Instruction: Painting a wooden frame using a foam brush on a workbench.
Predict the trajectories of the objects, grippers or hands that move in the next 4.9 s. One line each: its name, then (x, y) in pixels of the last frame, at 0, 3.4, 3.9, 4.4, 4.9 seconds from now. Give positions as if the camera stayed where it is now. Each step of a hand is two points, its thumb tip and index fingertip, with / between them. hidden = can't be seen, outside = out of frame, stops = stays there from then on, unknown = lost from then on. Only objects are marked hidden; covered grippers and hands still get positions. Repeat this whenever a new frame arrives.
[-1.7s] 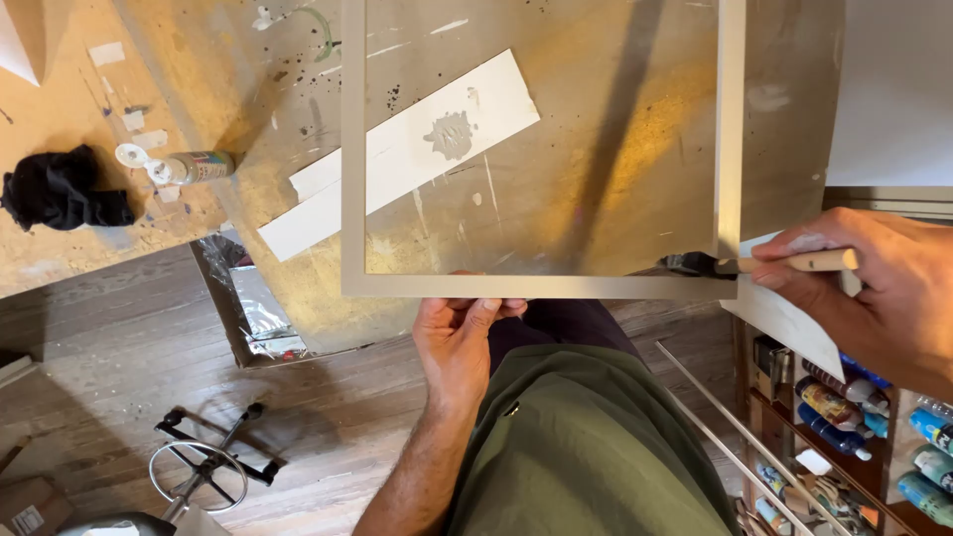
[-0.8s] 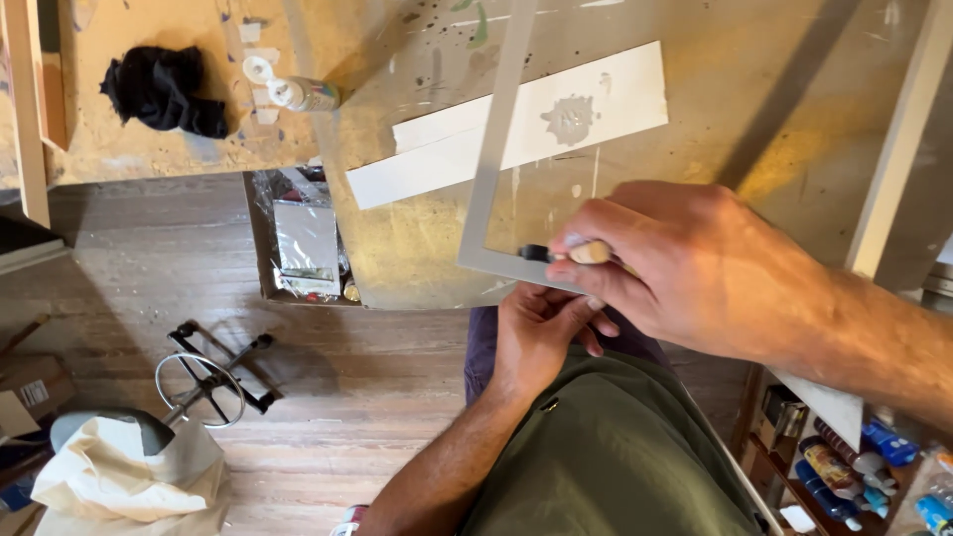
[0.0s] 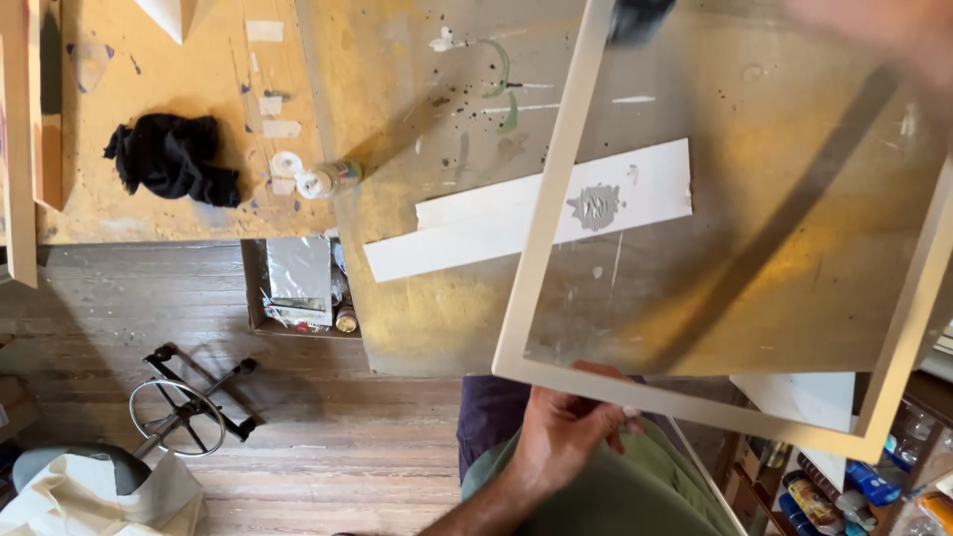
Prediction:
rectangular wooden frame: (744, 164) (747, 157) (770, 168) outside outside
left hand: (633, 405)/(631, 400) (648, 407)/(639, 398) (651, 422)/(642, 404) (802, 510)/(816, 493) outside/(928, 533)

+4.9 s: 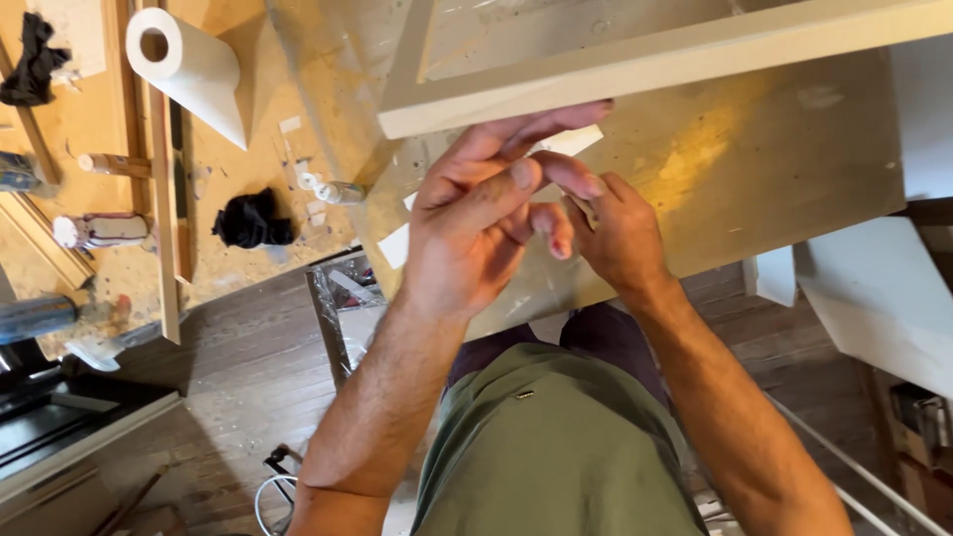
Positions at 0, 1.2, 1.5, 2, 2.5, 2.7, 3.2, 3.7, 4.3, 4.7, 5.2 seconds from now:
rectangular wooden frame: (655, 22) (739, 40) (750, 30) (761, 18) (767, 21) (769, 17) (763, 14) (754, 19) (745, 20) stops
foam brush with wooden handle: (584, 211) (812, 307) outside (933, 300) outside outside outside outside outside outside (911, 181)
left hand: (529, 170)/(567, 123) (579, 237)/(605, 206) (582, 226)/(608, 205) (579, 235)/(603, 217) (571, 232)/(593, 230) (575, 233)/(597, 231) (562, 227)/(589, 217) (560, 228)/(584, 234) (562, 229)/(587, 221) (582, 249)/(607, 207) (575, 269)/(613, 204)
right hand: (569, 199)/(579, 194) (833, 328)/(850, 345) outside/(902, 322) (934, 328)/outside outside outside outside outside outside outside outside

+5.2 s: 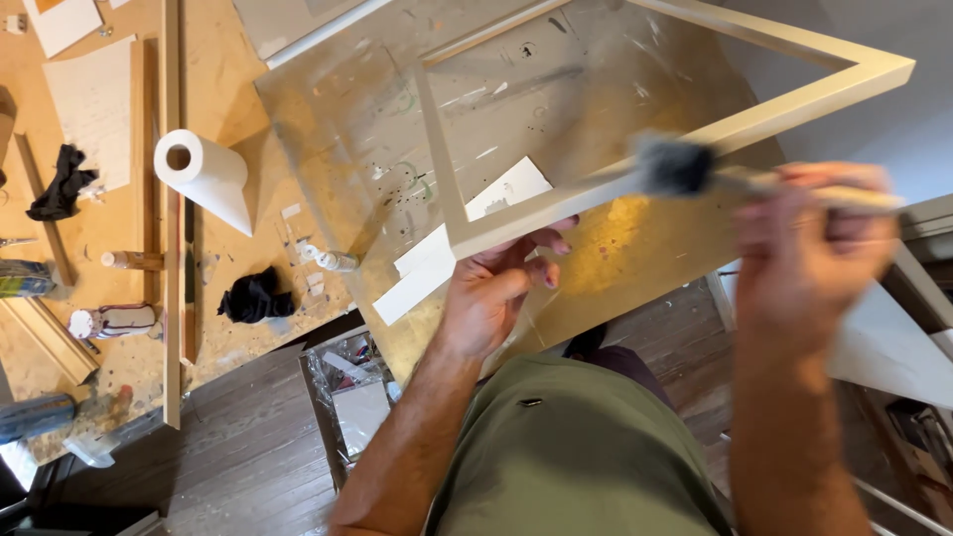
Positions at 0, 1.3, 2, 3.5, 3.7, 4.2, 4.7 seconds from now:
rectangular wooden frame: (614, 92) (606, 93) (601, 92) (612, 99) (611, 102) (610, 107) (601, 123)
foam brush with wooden handle: (744, 179) (796, 177) (748, 177) (587, 259) (577, 266) (588, 333) outside
left hand: (535, 284)/(552, 225) (544, 273)/(565, 234) (548, 274)/(561, 229) (565, 277)/(577, 249) (558, 282)/(580, 236) (561, 290)/(579, 261) (557, 311)/(573, 279)
right hand: (794, 176)/(801, 187) (865, 220)/(859, 191) (804, 208)/(798, 176) (639, 283)/(620, 253) (613, 286)/(606, 260) (605, 380)/(589, 353) (945, 283)/(868, 269)

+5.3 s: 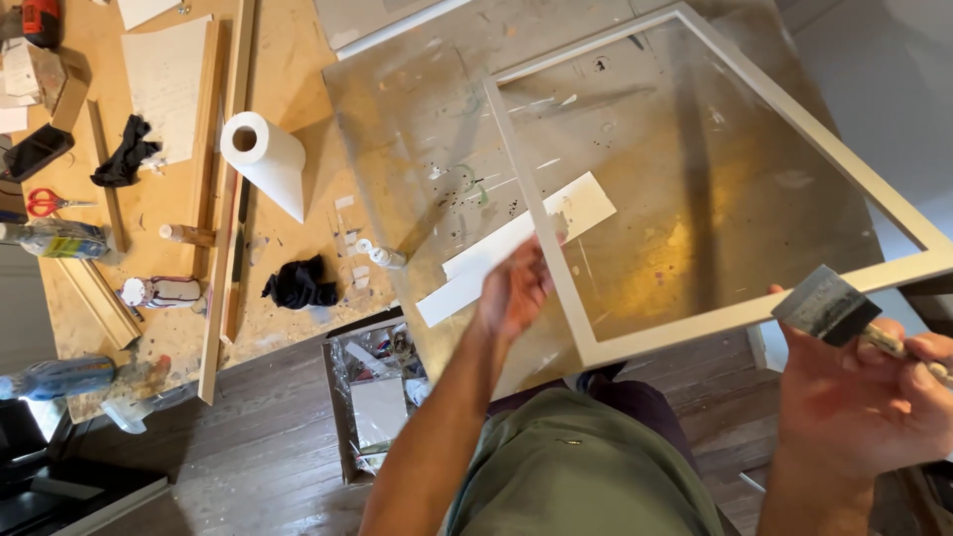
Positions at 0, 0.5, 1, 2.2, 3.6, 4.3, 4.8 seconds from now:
rectangular wooden frame: (688, 182) (674, 196) (637, 175) (627, 180) stops
foam brush with wooden handle: (871, 335) (881, 291) (799, 188) (676, 299) (683, 330) (594, 217) (581, 215)
small paint bottle with white flip cap: (387, 258) (387, 258) (387, 258) hidden hidden (385, 227) (376, 240)
left hand: (537, 260)/(549, 232) (545, 248)/(549, 234) (645, 298)/(645, 289) (515, 209)/(518, 216) (519, 205)/(520, 216) (402, 231)/(382, 213) (385, 254)/(360, 236)
right hand: (911, 369)/(924, 347) (920, 323)/(925, 314) (842, 197)/(840, 182) (702, 304)/(707, 300) (708, 339)/(710, 334) (599, 217)/(598, 210) (591, 215)/(587, 211)

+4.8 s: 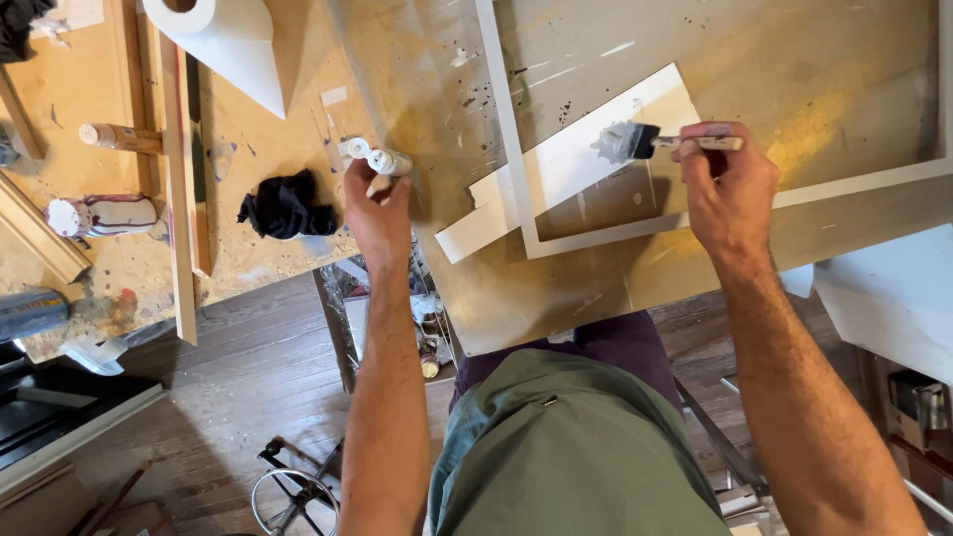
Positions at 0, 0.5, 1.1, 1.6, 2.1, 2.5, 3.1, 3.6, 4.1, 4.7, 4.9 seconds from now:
rectangular wooden frame: (722, 82) (722, 82) (722, 82) (722, 82) (744, 79) (792, 66) (854, 54) (866, 48) (854, 39) (842, 42) (836, 49)
foam brush with wooden handle: (675, 141) (678, 159) (941, 216) outside (890, 209) outside outside outside outside outside (784, 249)
left hand: (402, 180)/(368, 155) (563, 328)/(569, 297) (619, 289)/(617, 260) (563, 295)/(557, 284) (616, 304)/(615, 275) (674, 251)/(675, 213) (755, 221)/(785, 199) (759, 231)/(772, 249) (733, 225)/(753, 194) (735, 220)/(737, 235) (749, 214)/(806, 181)
right hand: (689, 142)/(686, 136) (695, 154)/(692, 149) outside outside (942, 221)/(927, 216) outside outside outside outside outside (842, 245)/(839, 250)

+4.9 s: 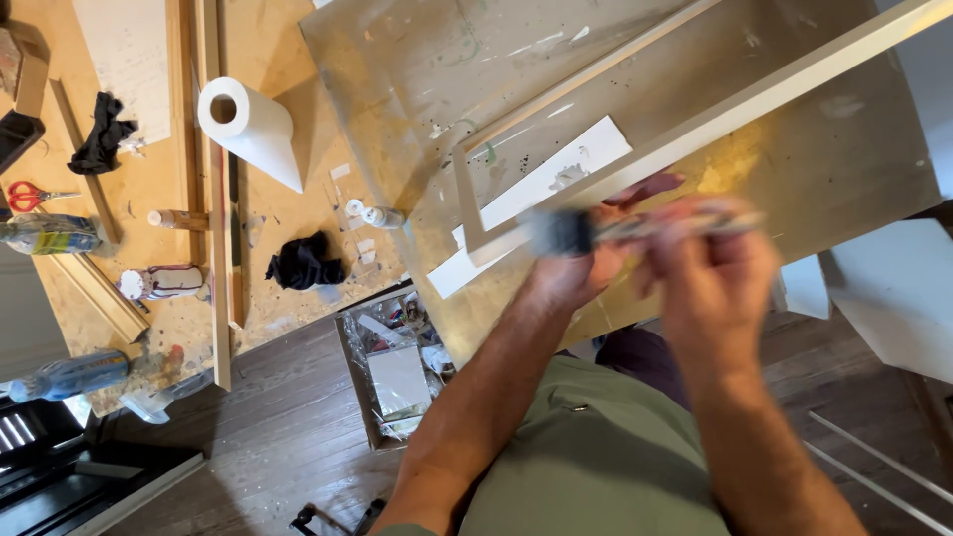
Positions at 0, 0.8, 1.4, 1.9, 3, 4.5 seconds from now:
rectangular wooden frame: (677, 86) (642, 122) (645, 112) (698, 101) (690, 117) (692, 118)
foam brush with wooden handle: (633, 229) (581, 263) (543, 278) outside (952, 195) outside
left hand: (623, 211)/(675, 184) (629, 235)/(656, 201) (626, 228)/(680, 190) (633, 244)/(636, 260) (651, 275)/(638, 217) (665, 296)/(639, 237)
right hand: (669, 220)/(671, 225) (621, 255)/(615, 260) (594, 263)/(591, 261) outside outside outside

